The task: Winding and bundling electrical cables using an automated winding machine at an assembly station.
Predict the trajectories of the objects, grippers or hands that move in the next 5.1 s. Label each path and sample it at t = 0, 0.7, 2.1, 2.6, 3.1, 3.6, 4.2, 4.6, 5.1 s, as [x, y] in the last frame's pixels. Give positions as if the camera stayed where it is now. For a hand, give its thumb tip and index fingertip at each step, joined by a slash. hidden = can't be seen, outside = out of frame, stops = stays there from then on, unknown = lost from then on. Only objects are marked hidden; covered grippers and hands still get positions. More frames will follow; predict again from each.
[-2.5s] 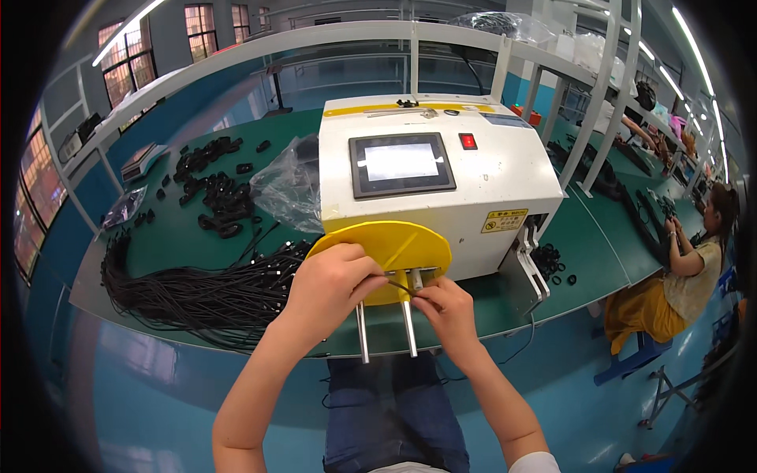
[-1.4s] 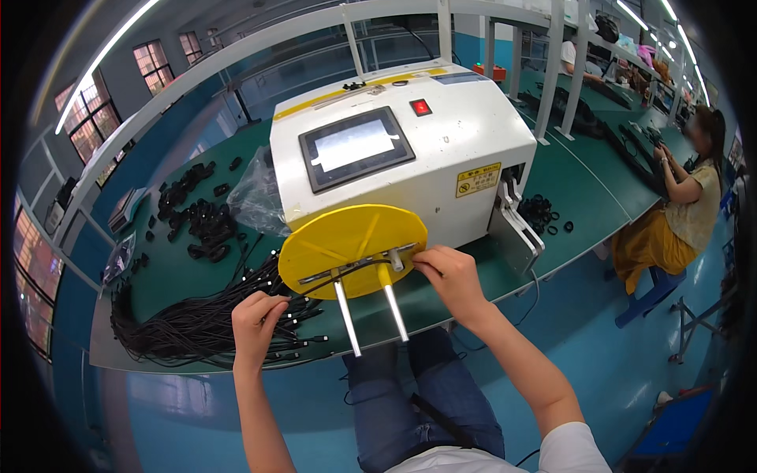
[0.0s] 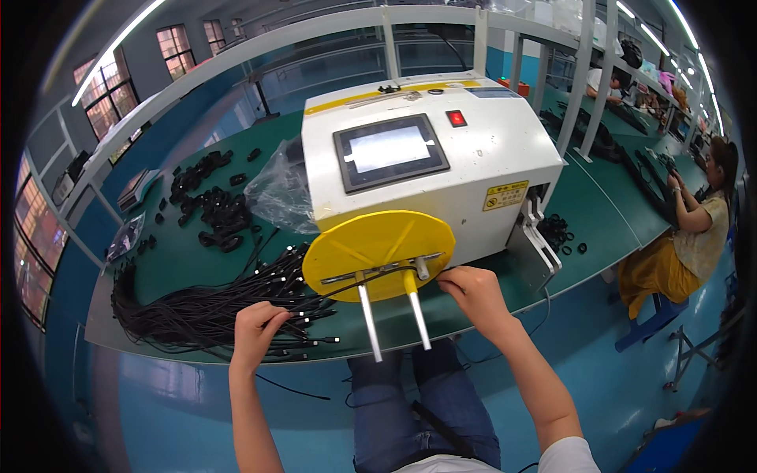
black USB cable: [305, 305] [301, 320] [259, 339] [275, 332] [311, 317] [312, 311] [306, 315] [336, 323] [383, 312]
left hand: [284, 314]/[283, 313] [285, 332]/[281, 329] [139, 287]/[149, 293] [113, 218]/[105, 197] [275, 327]/[275, 312] [295, 324]/[294, 323] [290, 323]/[288, 321] [301, 338]/[303, 324] [341, 348]/[348, 325]
right hand: [442, 284]/[441, 279] [267, 358]/[259, 342] [276, 328]/[263, 336] [277, 323]/[263, 334] [288, 328]/[279, 337] [380, 387]/[369, 380] [399, 392]/[389, 391] [402, 395]/[392, 394] unknown

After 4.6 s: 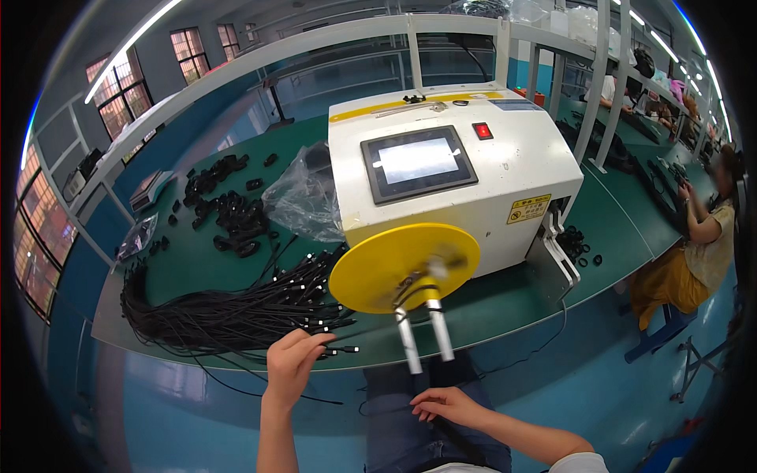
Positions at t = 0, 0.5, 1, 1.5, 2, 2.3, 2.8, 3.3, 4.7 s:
black USB cable: [361, 333] [412, 324] [421, 317] [420, 323] [415, 302] [432, 314] [423, 308] [420, 312] [418, 322]
left hand: [325, 348]/[328, 335] [369, 360]/[377, 337] [422, 361]/[438, 340] [387, 359]/[376, 333] [434, 355]/[431, 311] [425, 336]/[426, 304] [430, 339]/[431, 310] [426, 339]/[424, 309] [402, 353]/[394, 348]

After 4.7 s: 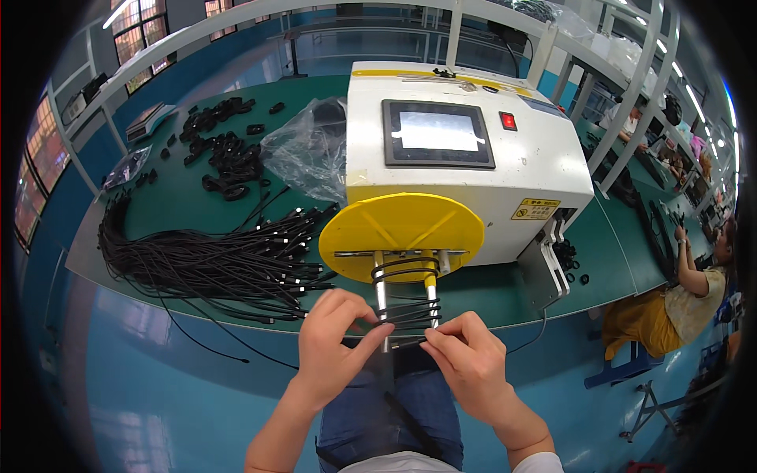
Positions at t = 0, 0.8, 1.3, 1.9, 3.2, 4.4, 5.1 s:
black USB cable: [406, 298] [408, 292] [418, 293] [418, 289] [419, 289] [423, 288] [416, 289]
left hand: [383, 328]/[376, 321] [403, 360]/[426, 326] [406, 316]/[417, 276] [407, 331]/[421, 273] [400, 325]/[425, 277] [415, 334]/[427, 279] [408, 338]/[421, 278]
right hand: [426, 345]/[431, 333] [424, 345]/[428, 333] [437, 319]/[436, 304] [431, 322]/[433, 309] [436, 321]/[440, 309] [447, 315]/[446, 303] [435, 329]/[442, 320]

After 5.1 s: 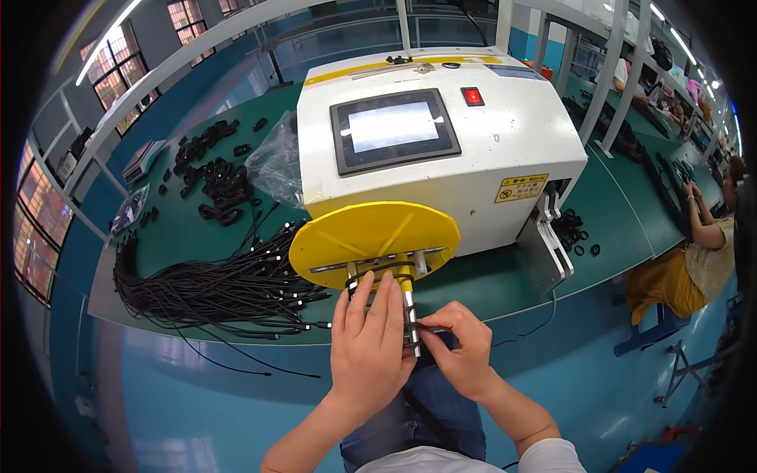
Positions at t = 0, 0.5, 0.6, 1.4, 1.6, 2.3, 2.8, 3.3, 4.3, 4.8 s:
black USB cable: [396, 296] [396, 304] [393, 305] [388, 314] [387, 312] [386, 308] [386, 309] [385, 308] [388, 314] [398, 316]
left hand: [396, 345]/[395, 287] [400, 344]/[385, 285] [399, 346]/[381, 285] [357, 374]/[336, 334] [385, 367]/[385, 345] [391, 357]/[386, 344] [388, 358]/[384, 346] [387, 358]/[381, 349] [357, 346]/[352, 334] [389, 342]/[392, 321]
right hand: [424, 332]/[427, 324] [426, 331]/[428, 320] [425, 341]/[424, 328] [414, 351]/[416, 343] [416, 351]/[417, 341] [424, 324]/[425, 312] [423, 326]/[424, 317] [419, 316]/[416, 306] [423, 362]/[412, 342] [432, 357]/[419, 344]

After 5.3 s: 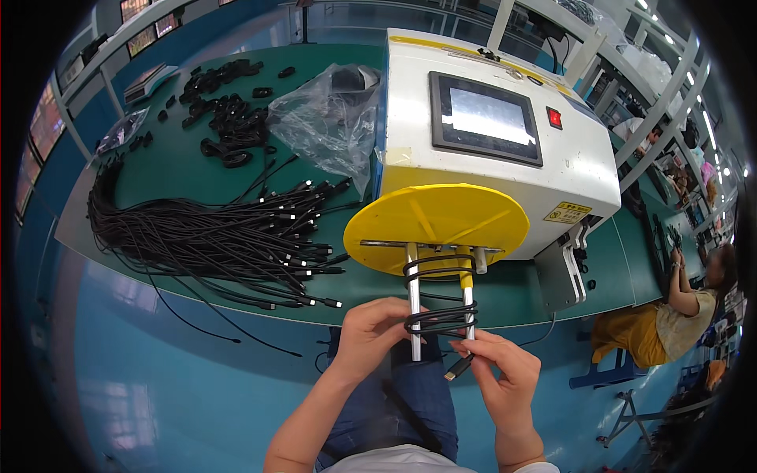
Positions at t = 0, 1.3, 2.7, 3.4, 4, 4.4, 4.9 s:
black USB cable: [440, 305] [441, 302] [439, 300] [444, 293] [435, 295] [435, 302] [439, 285]
left hand: [409, 323]/[418, 314] [399, 319]/[404, 313] [412, 318]/[426, 305] [443, 325]/[457, 312] [412, 343]/[443, 328] [394, 337]/[412, 329] [459, 355]/[481, 295]
right hand: [477, 355]/[466, 343] [470, 358]/[462, 344] [459, 366]/[456, 339] [457, 365]/[455, 339] [462, 358]/[455, 340] [473, 346]/[475, 331] [461, 344]/[461, 338]

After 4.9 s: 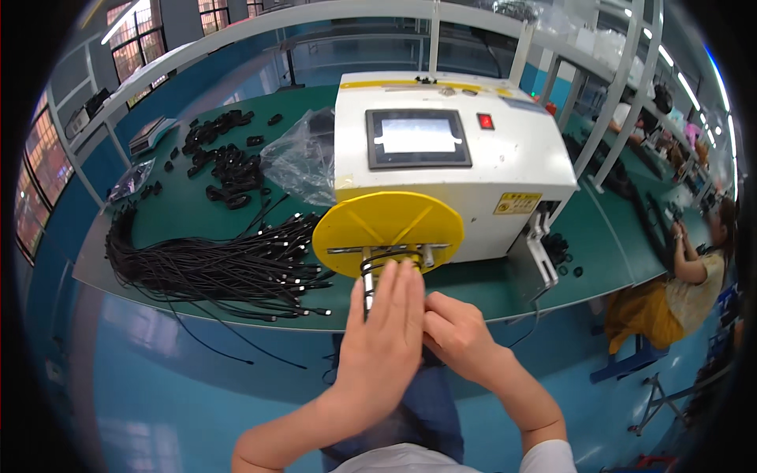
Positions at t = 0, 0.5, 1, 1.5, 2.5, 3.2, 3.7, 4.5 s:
black USB cable: [388, 278] [412, 285] [409, 290] [404, 301] [396, 380] [402, 374] [406, 368] [414, 358]
left hand: [414, 336]/[418, 280] [394, 294]/[397, 252] [390, 307]/[398, 255] [396, 304]/[401, 258] [409, 382]/[413, 378] [424, 392]/[416, 374] [419, 384]/[407, 369] [435, 378]/[435, 369]
right hand: [420, 330]/[416, 323] [428, 275]/[428, 256] [411, 278]/[412, 268] [407, 280]/[412, 273] [404, 372]/[403, 372] [403, 375]/[406, 361] [393, 375]/[397, 365] [420, 364]/[411, 346]

